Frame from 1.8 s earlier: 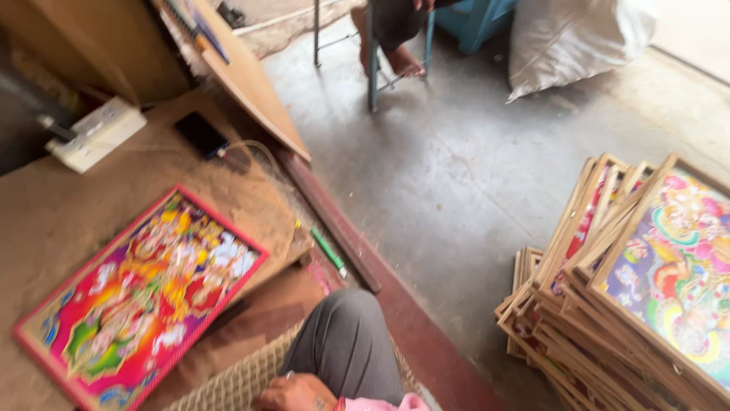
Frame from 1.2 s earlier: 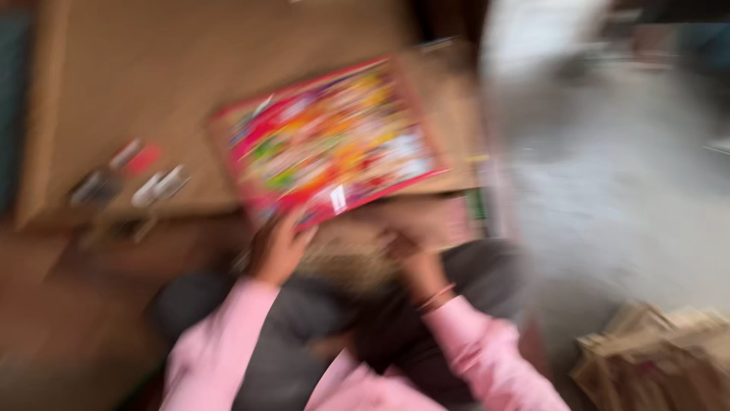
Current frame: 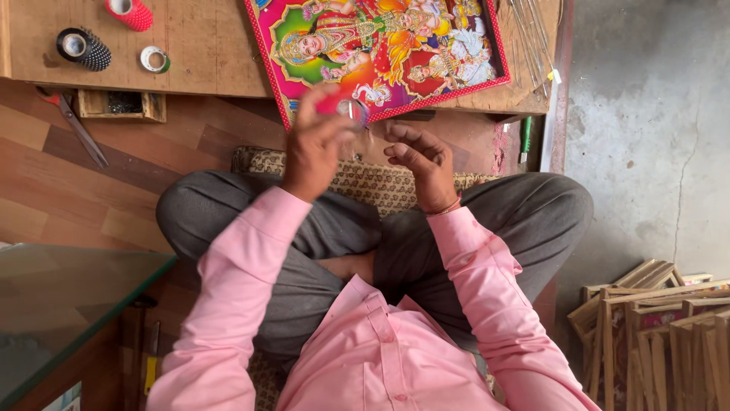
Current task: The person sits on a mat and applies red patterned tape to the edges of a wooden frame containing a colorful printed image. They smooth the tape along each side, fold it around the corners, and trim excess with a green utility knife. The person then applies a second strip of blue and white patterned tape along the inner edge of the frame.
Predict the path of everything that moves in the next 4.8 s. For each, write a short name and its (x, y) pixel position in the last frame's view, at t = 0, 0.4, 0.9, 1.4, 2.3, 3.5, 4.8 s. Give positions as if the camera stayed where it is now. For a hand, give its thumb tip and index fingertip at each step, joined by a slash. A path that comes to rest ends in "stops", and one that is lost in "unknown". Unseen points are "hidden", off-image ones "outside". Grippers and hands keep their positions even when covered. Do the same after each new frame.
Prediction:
red-edged framed deity picture: (374, 40) (374, 40) (374, 40) (374, 40) (379, 32) (377, 36) (399, 37)
blue and white patterned tape roll: (352, 113) (371, 146) (372, 152) (370, 149) hidden hidden hidden
left hand: (337, 132)/(348, 126) (361, 161)/(368, 150) (369, 166)/(368, 154) (375, 157)/(369, 154) (314, 140)/(296, 154) (309, 140)/(291, 136) (316, 116)/(295, 106)
right hand: (400, 148)/(395, 130) (389, 155)/(383, 131) (391, 150)/(391, 147) (394, 139)/(394, 140) (503, 67)/(505, 69) (493, 73)/(505, 70) (530, 54)/(536, 57)

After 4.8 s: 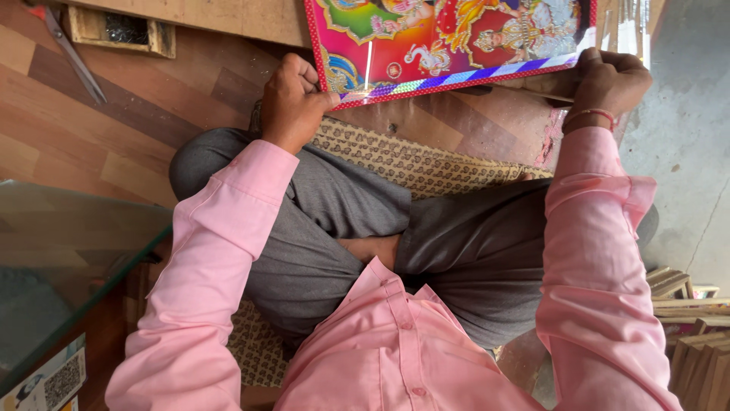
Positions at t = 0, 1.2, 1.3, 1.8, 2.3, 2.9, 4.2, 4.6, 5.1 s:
red-edged framed deity picture: (451, 17) outside outside outside outside outside outside outside outside
blue and white patterned tape roll: hidden hidden hidden hidden hidden hidden (360, 92) (346, 84) (370, 100)
left hand: (337, 95)/(314, 80) (347, 80)/(320, 71) (346, 77)/(321, 70) (349, 79)/(330, 73) (359, 78)/(339, 73) (365, 75)/(356, 63) (361, 73)/(361, 64) (344, 42)/(352, 57) (375, 61)/(383, 74)
right hand: (590, 50)/(596, 55) outside (402, 21)/outside (526, 24)/(530, 22) (567, 48)/(570, 46) (386, 85)/(375, 68) (386, 80)/(379, 68) (520, 28)/(520, 16) (422, 74)/(435, 54)

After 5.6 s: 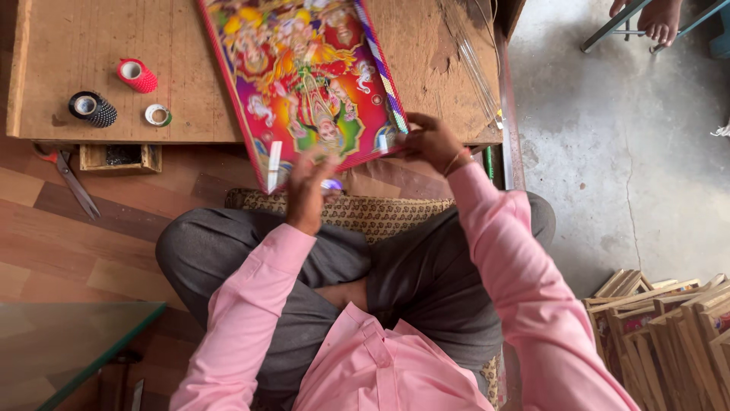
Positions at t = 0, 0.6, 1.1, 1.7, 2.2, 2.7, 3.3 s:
red-edged framed deity picture: (303, 74) (294, 74) (315, 95) stops
blue and white patterned tape roll: (328, 186) (330, 182) (332, 179) (334, 179) (300, 197) (327, 174) (305, 157)
left hand: (326, 157)/(329, 153) (301, 164)/(271, 133) (350, 181)/(325, 136) (352, 181)/(328, 141) (319, 186)/(309, 190) (337, 188)/(331, 174) (314, 173)/(304, 154)
right hand: (401, 135)/(399, 119) (431, 87)/(434, 81) (358, 168)/(346, 163) (354, 168)/(347, 167) (413, 110)/(413, 106) (434, 85)/(434, 82) (485, 86)/(438, 93)

